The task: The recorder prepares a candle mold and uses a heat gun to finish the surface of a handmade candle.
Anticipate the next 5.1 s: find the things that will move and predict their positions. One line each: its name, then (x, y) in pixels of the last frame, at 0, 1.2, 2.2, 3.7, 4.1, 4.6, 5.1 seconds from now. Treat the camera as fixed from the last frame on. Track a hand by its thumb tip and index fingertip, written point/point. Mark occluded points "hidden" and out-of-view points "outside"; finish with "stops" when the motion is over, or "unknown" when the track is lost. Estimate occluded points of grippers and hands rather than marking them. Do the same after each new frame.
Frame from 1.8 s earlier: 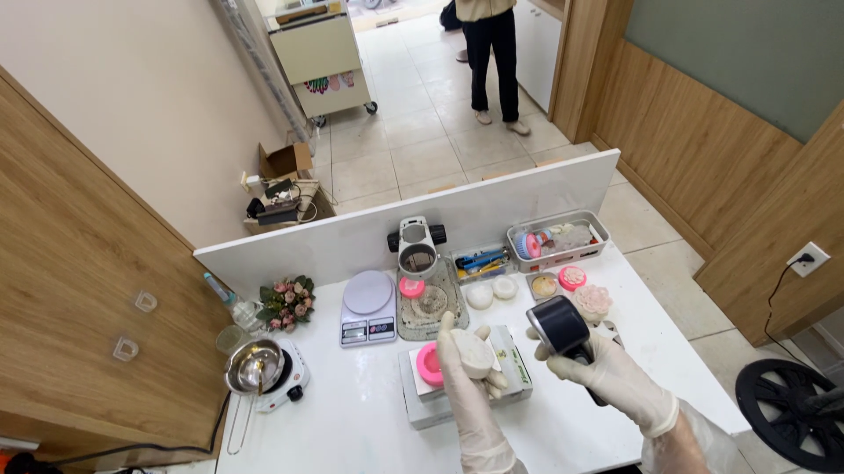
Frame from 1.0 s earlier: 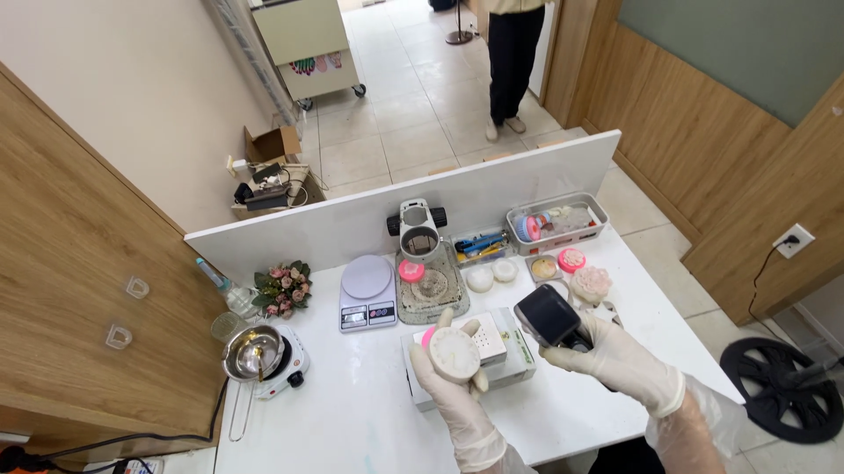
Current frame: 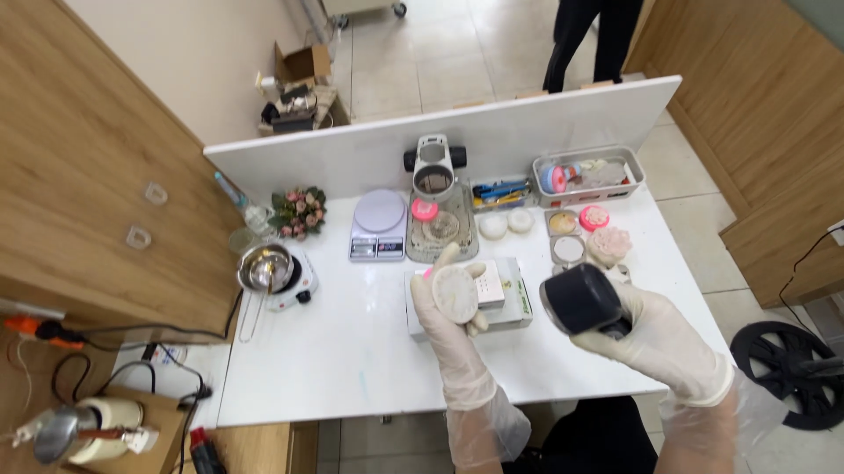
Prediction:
round white candle mold: (455, 294) (460, 300) (470, 297) (474, 299) (480, 300) (475, 295) (469, 302)
black handheld blower fan: (583, 300) (614, 293) (750, 308) (589, 281) (607, 296) (592, 273) (553, 321)
left hand: (409, 282)/(453, 250) (411, 291)/(449, 252) (423, 288)/(466, 254) (427, 286)/(473, 253) (436, 282)/(480, 254) (434, 277)/(476, 254) (433, 279)/(467, 260)
right hand: (575, 330)/(572, 299) (589, 331)/(588, 286) (779, 335)/(762, 351) (578, 322)/(576, 295) (582, 322)/(579, 299) (565, 325)/(557, 298) (550, 338)/(546, 307)

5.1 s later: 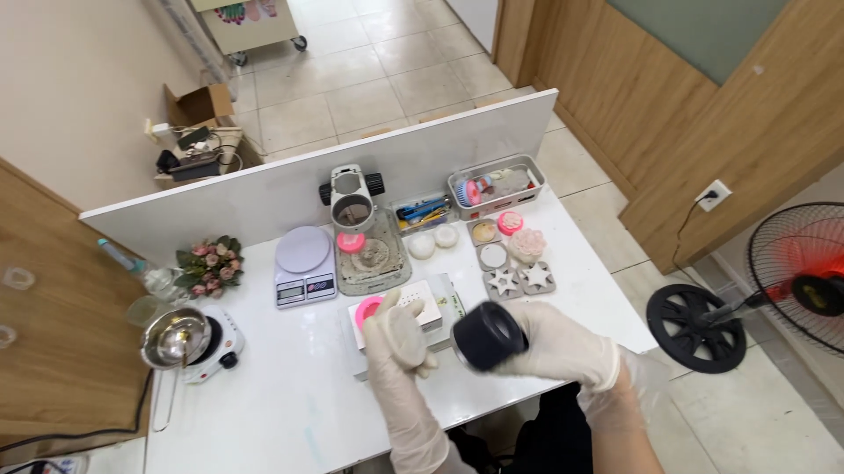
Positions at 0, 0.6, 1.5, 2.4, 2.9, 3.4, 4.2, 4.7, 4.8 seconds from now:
round white candle mold: (405, 336) (388, 340) (422, 326) (404, 334) (405, 318) (406, 304) (402, 311) (418, 307) (416, 305)
black handheld blower fan: (489, 336) (467, 325) (549, 305) (517, 343) (489, 313) (491, 293) (514, 312) (506, 258) (488, 281)
left hand: (362, 322)/(397, 292) (340, 329)/(388, 296) (375, 318)/(414, 287) (358, 324)/(399, 287) (360, 310)/(397, 280) (362, 294)/(399, 268) (358, 301)/(387, 275) (376, 294)/(406, 268) (375, 295)/(405, 269)
right hand: (489, 354)/(480, 323) (467, 368)/(454, 340) (521, 350)/(511, 322) (499, 370)/(477, 338) (488, 342)/(476, 319) (488, 310)/(480, 289) (494, 333)/(486, 318) (487, 301)/(476, 279) (486, 307)/(474, 281)

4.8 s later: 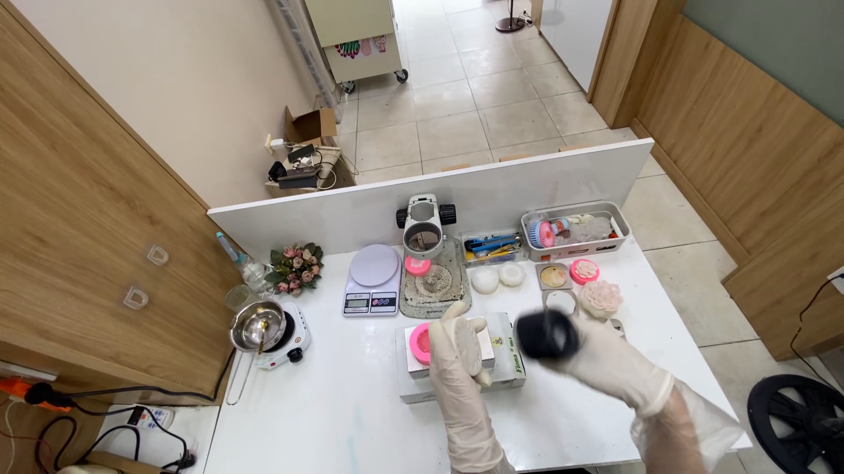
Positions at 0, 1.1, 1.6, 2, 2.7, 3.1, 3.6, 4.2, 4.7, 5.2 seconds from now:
round white candle mold: (467, 346) (464, 347) (470, 344) (469, 345) (469, 342) (503, 342) (522, 341) (463, 404) (391, 435) (413, 415)
black handheld blower fan: (546, 334) (560, 316) (553, 371) (597, 351) (549, 345) (605, 321) (649, 322) outside outside outside
left hand: (429, 329)/(462, 307) (424, 330)/(454, 307) (432, 325)/(461, 306) (432, 326)/(461, 308) (433, 325)/(460, 307) (473, 322)/(490, 306) (492, 321)/(517, 300) (419, 386)/(463, 347) (337, 425)/(403, 369) (360, 404)/(420, 355)
right hand: (539, 362)/(530, 332) (546, 354)/(544, 334) (546, 386)/(530, 358) (565, 380)/(552, 360) (543, 375)/(528, 350) (571, 354)/(559, 325) (600, 363)/(590, 342) (624, 424)/(597, 405) outside outside

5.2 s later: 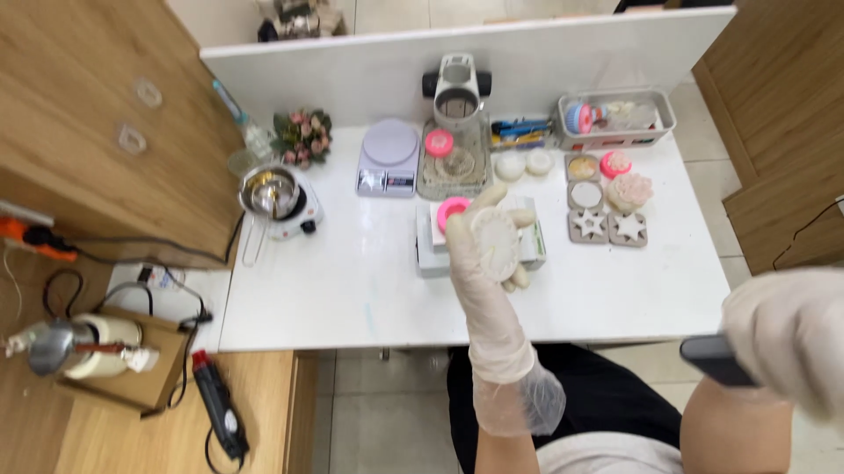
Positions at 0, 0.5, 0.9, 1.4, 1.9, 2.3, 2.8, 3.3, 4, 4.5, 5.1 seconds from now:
round white candle mold: (494, 244) (524, 232) (536, 230) (551, 227) (553, 224) (535, 225) (526, 218) (629, 243) (603, 232) (421, 245) (449, 225)
black handheld blower fan: (732, 355) outside outside outside (826, 222) (659, 237) (595, 238) (643, 232) (686, 164) (547, 286) (604, 281)
left hand: (447, 223)/(499, 191) (481, 209)/(524, 188) (498, 205)/(533, 188) (517, 199)/(548, 185) (521, 197)/(546, 181) (504, 198)/(525, 181) (493, 196)/(515, 179) (620, 222)/(561, 170) (569, 171)/(536, 207) (383, 240)/(416, 215) (414, 210)/(437, 188)
right hand: (796, 338)/(807, 359) outside/(818, 381) outside (809, 337)/(796, 349) (757, 264)/(749, 266) (622, 268)/(616, 257) (588, 261)/(584, 249) (627, 270)/(613, 236) (652, 210)/(605, 180) (480, 240)/(438, 215) (571, 301)/(551, 243)

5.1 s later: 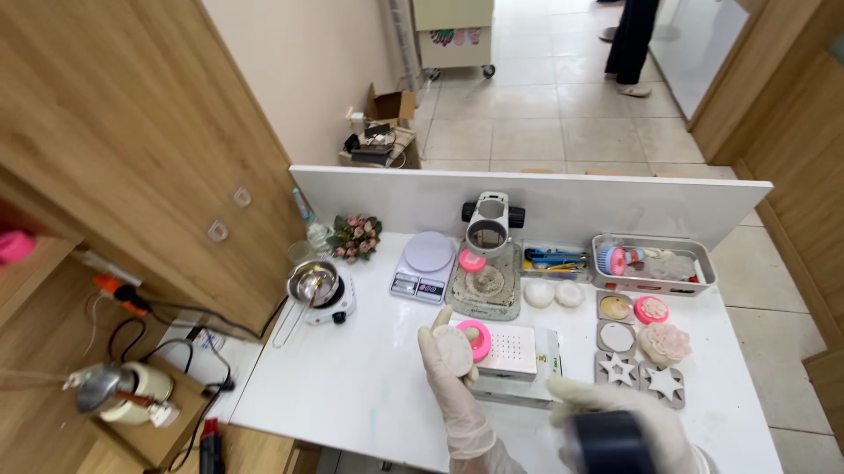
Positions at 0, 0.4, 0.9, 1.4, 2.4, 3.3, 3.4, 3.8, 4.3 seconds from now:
round white candle mold: (452, 350) (448, 362) (458, 354) (456, 359) (459, 369) (461, 365) (456, 357) (457, 368) (470, 378)
black handheld blower fan: (609, 444) (552, 393) (579, 333) (552, 391) (553, 393) (577, 329) (554, 328) (554, 332) (575, 438)
left hand: (418, 333)/(448, 310) (409, 343)/(436, 309) (423, 336)/(450, 307) (423, 338)/(449, 313) (427, 349)/(454, 325) (430, 343)/(458, 320) (426, 343)/(454, 318) (422, 352)/(448, 319) (434, 357)/(462, 326)
right hand: (573, 459)/(555, 388) (556, 416)/(557, 388) (561, 390)/(570, 371) (560, 411)/(561, 390) (557, 414)/(558, 396) (543, 393)/(547, 384) (547, 379)/(544, 372) (549, 382)/(547, 362) (570, 451)/(556, 422)

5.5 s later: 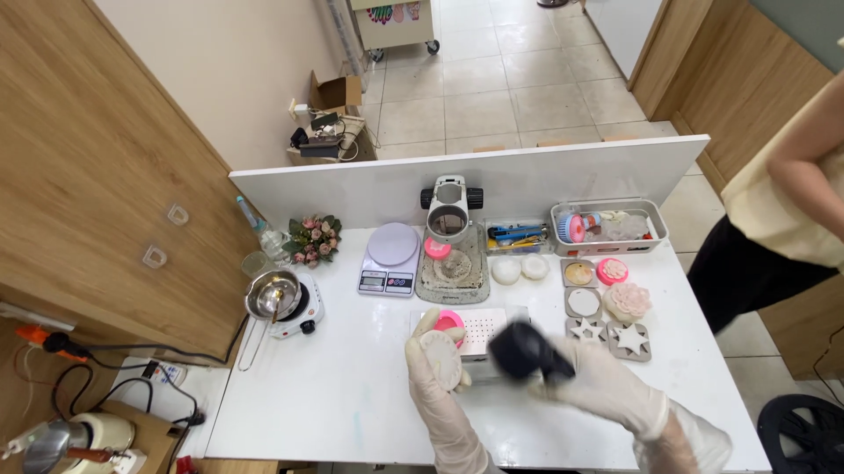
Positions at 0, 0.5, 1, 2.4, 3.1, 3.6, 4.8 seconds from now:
round white candle mold: (439, 359) (448, 347) (505, 370) (526, 410) (535, 444) (512, 440) (481, 434)
black handheld blower fan: (524, 352) (627, 342) (583, 343) (597, 448) (639, 418) (645, 375) (568, 467)
left hand: (402, 345)/(435, 312) (415, 328)/(442, 303) (480, 348)/(493, 330) (505, 383)/(536, 394) (514, 413)/(540, 420) (485, 415)/(510, 405) (447, 411)/(487, 403)
right hand: (537, 381)/(539, 365) (571, 362)/(570, 341) (584, 394)/(582, 375) (609, 473)/(597, 449) (642, 453)/(638, 443) (648, 419)/(636, 413) outside/(577, 471)

